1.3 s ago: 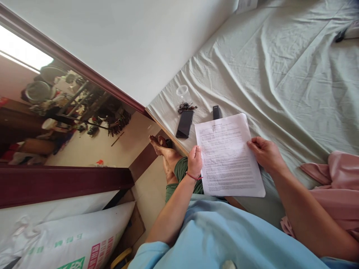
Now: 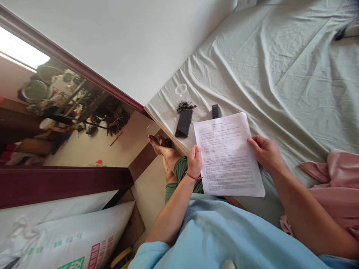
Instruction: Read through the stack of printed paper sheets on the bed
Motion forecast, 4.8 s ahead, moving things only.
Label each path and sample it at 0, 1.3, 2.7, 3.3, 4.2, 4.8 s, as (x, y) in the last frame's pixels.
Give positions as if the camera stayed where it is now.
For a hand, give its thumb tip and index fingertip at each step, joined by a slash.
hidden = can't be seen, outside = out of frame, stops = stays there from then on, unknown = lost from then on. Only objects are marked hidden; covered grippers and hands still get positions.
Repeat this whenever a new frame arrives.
right hand: (247, 139)/(246, 146) (248, 144)/(253, 150) (247, 143)/(255, 151) (247, 141)/(256, 151) (247, 141)/(249, 147) (246, 140)/(248, 148)

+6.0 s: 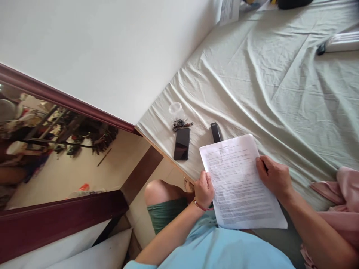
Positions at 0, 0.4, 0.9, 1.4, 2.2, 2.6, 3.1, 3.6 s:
stack of printed paper sheets: (240, 184) (237, 180) (247, 188) (249, 186) (255, 179) (256, 179) (254, 180) (267, 148)
left hand: (208, 172)/(209, 180) (206, 173)/(207, 181) (207, 166)/(208, 171) (208, 157)/(211, 162) (212, 145)/(215, 136) (212, 145)/(221, 136) (212, 147)/(222, 138) (212, 169)/(216, 165)
right hand: (257, 159)/(258, 166) (257, 159)/(256, 164) (257, 158)/(260, 164) (263, 156)/(264, 161) (272, 153)/(272, 158) (272, 153)/(272, 157) (273, 153)/(273, 158) (300, 146)/(299, 144)

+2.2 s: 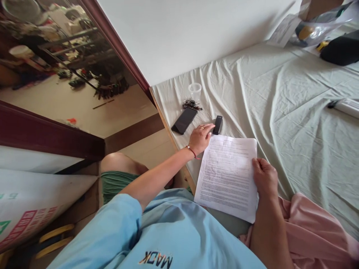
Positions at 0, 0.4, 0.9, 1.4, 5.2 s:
stack of printed paper sheets: (229, 176) (230, 176) (228, 176) (251, 154) (231, 167)
left hand: (209, 134)/(215, 128) (209, 134)/(219, 131) (208, 135)/(220, 132) (201, 148)/(204, 150) (196, 149)/(195, 155)
right hand: (253, 159)/(251, 165) (253, 160)/(251, 165) (254, 160)/(252, 166) (276, 161)/(277, 162) (247, 164)/(248, 159)

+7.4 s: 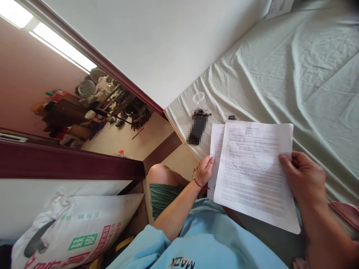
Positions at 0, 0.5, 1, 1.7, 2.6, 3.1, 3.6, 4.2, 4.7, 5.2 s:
stack of printed paper sheets: (254, 172) (249, 173) (246, 173) (246, 172) (244, 171) (244, 170) (244, 168) (244, 174) (249, 184) (247, 191)
left hand: (214, 157)/(215, 163) (214, 157)/(215, 165) (215, 159)/(218, 164) (215, 159)/(217, 166) (214, 159)/(212, 168) (215, 160)/(217, 166) (213, 162)/(217, 158) (215, 157)/(222, 158) (223, 168)/(222, 171) (222, 165)/(221, 173)
right hand: (281, 156)/(281, 156) (273, 156)/(275, 161) (269, 157)/(275, 165) (271, 157)/(273, 155) (268, 158)/(271, 163) (267, 157)/(268, 157) (270, 155)/(270, 148) (269, 156)/(264, 151) (284, 153)/(299, 135) (278, 154)/(270, 153)

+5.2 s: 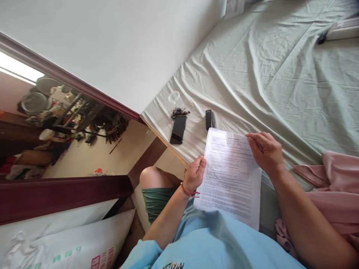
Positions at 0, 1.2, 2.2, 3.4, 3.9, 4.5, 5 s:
stack of printed paper sheets: (231, 176) (231, 170) (229, 172) (228, 173) (231, 169) (233, 165) (236, 164)
left hand: (205, 158)/(207, 166) (205, 153)/(207, 158) (207, 156)/(215, 156) (206, 154)/(211, 158) (206, 146)/(205, 153) (205, 141)/(207, 148) (208, 142)/(207, 149)
right hand: (250, 138)/(244, 138) (256, 133)/(259, 127) (241, 142)/(242, 147) (243, 141)/(244, 150) (247, 141)/(246, 145) (250, 139)/(251, 144) (253, 138)/(253, 141)

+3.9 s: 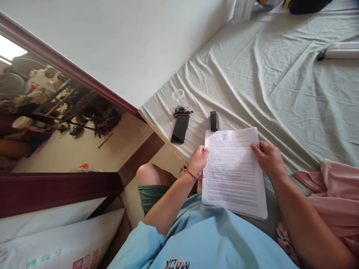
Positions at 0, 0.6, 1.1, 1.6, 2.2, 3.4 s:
stack of printed paper sheets: (233, 171) (236, 168) (238, 166) (240, 165) (240, 167) (240, 181)
left hand: (209, 147)/(208, 154) (209, 143)/(210, 149) (211, 143)/(210, 150) (212, 142)/(210, 149) (213, 142)/(212, 150) (215, 150)/(214, 158)
right hand: (250, 145)/(249, 149) (254, 143)/(253, 148) (256, 142)/(256, 145) (257, 142)/(257, 144) (246, 126)/(237, 123) (227, 132)/(219, 124)

